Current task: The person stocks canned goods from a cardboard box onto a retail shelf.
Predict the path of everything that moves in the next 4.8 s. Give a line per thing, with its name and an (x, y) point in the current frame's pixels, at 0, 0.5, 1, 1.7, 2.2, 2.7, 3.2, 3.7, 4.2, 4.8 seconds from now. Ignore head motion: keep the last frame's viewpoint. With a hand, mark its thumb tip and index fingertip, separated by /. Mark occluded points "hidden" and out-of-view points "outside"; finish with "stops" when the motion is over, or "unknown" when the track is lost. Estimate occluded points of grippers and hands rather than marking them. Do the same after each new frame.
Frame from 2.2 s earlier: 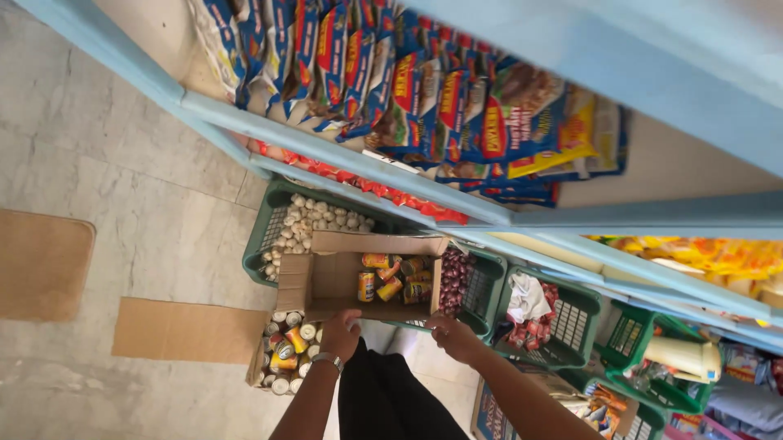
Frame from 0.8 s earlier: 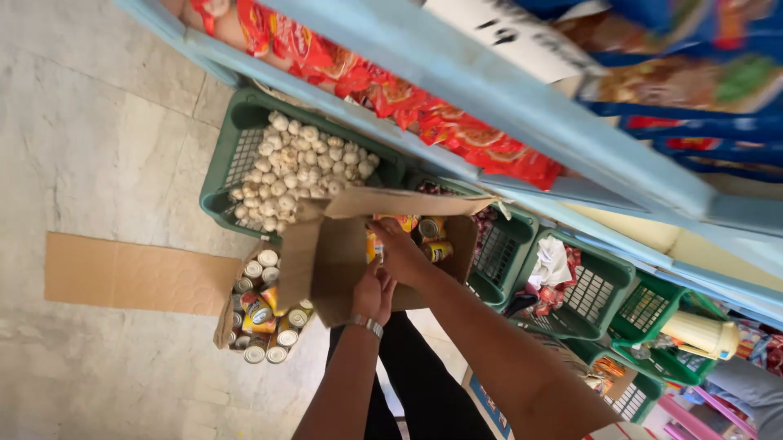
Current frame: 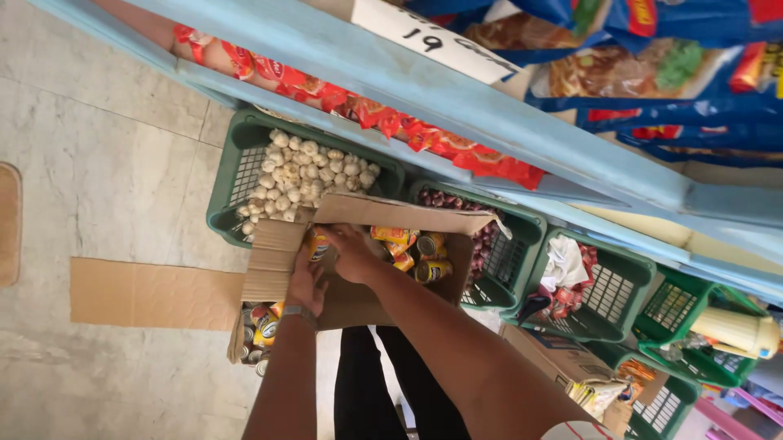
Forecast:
open brown cardboard box: (365, 263) (342, 250) (362, 255) stops
yellow Argentina can: (318, 244) (286, 241) (346, 258) hidden hidden outside hidden hidden hidden hidden
left hand: (301, 249)/(312, 252) (272, 244)/(277, 248) (332, 273)/(319, 251) unknown
right hand: (343, 260)/(316, 228) (313, 268)/(296, 228) (371, 286)/(366, 252) unknown

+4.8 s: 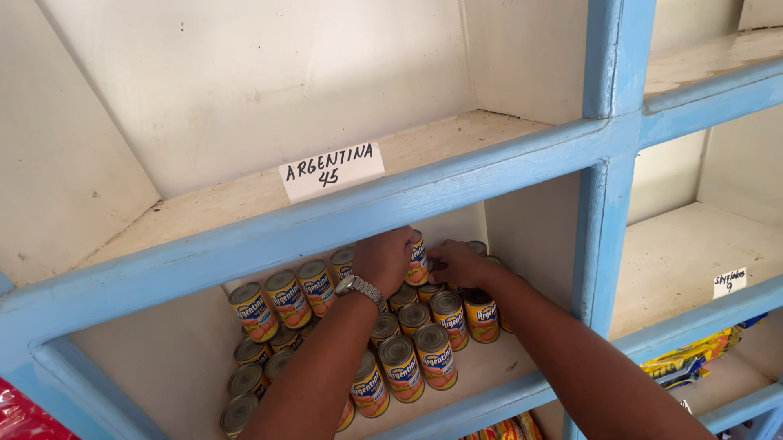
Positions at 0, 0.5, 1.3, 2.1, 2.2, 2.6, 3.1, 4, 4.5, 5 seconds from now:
left hand: (411, 244)/(413, 239) (405, 259)/(408, 242) unknown
right hand: (431, 282)/(424, 262) (441, 278)/(433, 247) outside outside outside outside outside outside outside outside

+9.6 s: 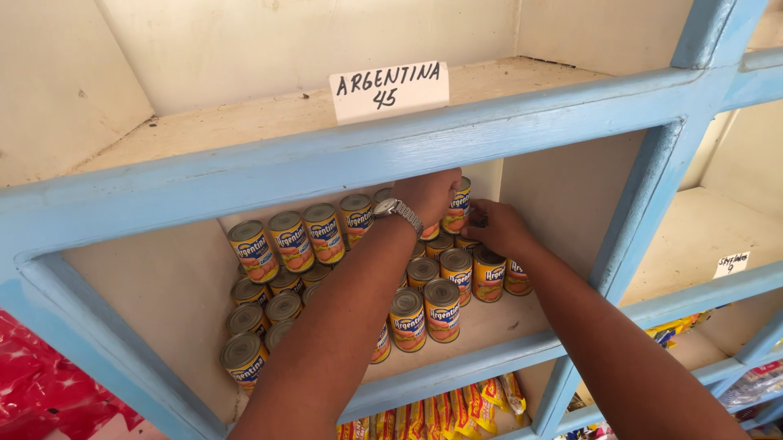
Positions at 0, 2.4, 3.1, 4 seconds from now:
left hand: (453, 188)/(453, 186) outside outside outside
right hand: (464, 233)/(465, 208) outside outside outside

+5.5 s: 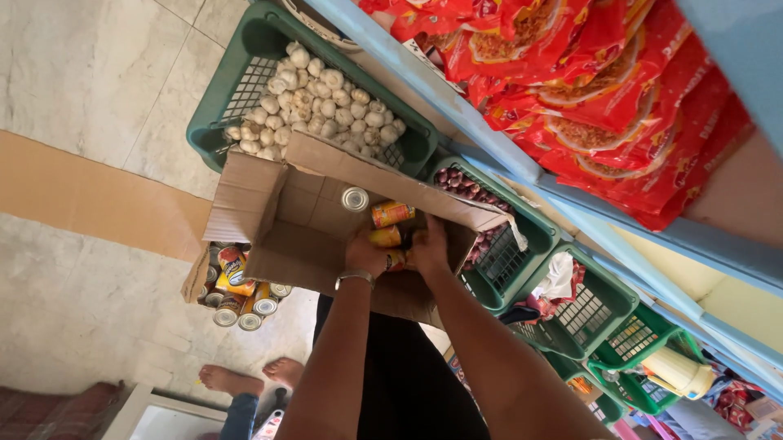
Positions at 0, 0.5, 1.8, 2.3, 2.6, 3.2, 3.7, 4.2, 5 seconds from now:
yellow Argentina can: (393, 214) (398, 231) (469, 390) outside hidden hidden hidden hidden hidden
left hand: (391, 250)/(368, 218) (375, 245)/(373, 237) unknown
right hand: (421, 237)/(431, 208) (418, 230)/(420, 222) (523, 439)/(518, 421) unknown

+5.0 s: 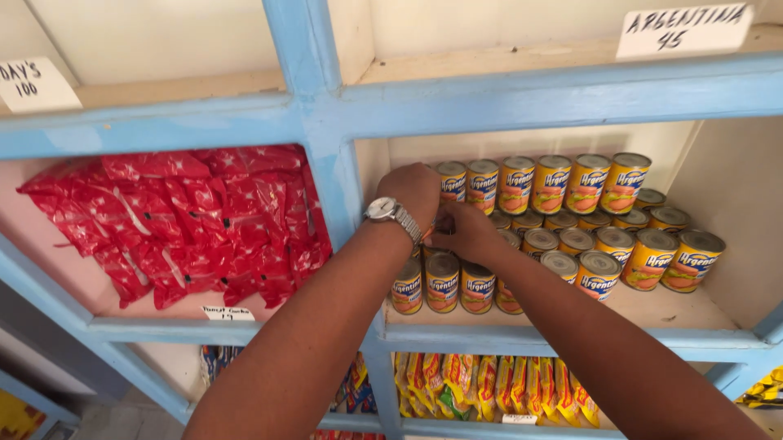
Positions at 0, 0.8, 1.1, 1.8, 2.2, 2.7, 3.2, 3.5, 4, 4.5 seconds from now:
yellow Argentina can: (426, 232) (414, 224) (410, 221) hidden hidden hidden hidden hidden hidden hidden
left hand: (425, 188)/(423, 190) (426, 197)/(425, 194) (446, 294)/(454, 279) outside outside outside outside outside outside outside
right hand: (426, 243)/(439, 225) (429, 247)/(431, 226) (469, 266)/(451, 232) outside outside outside outside outside outside outside

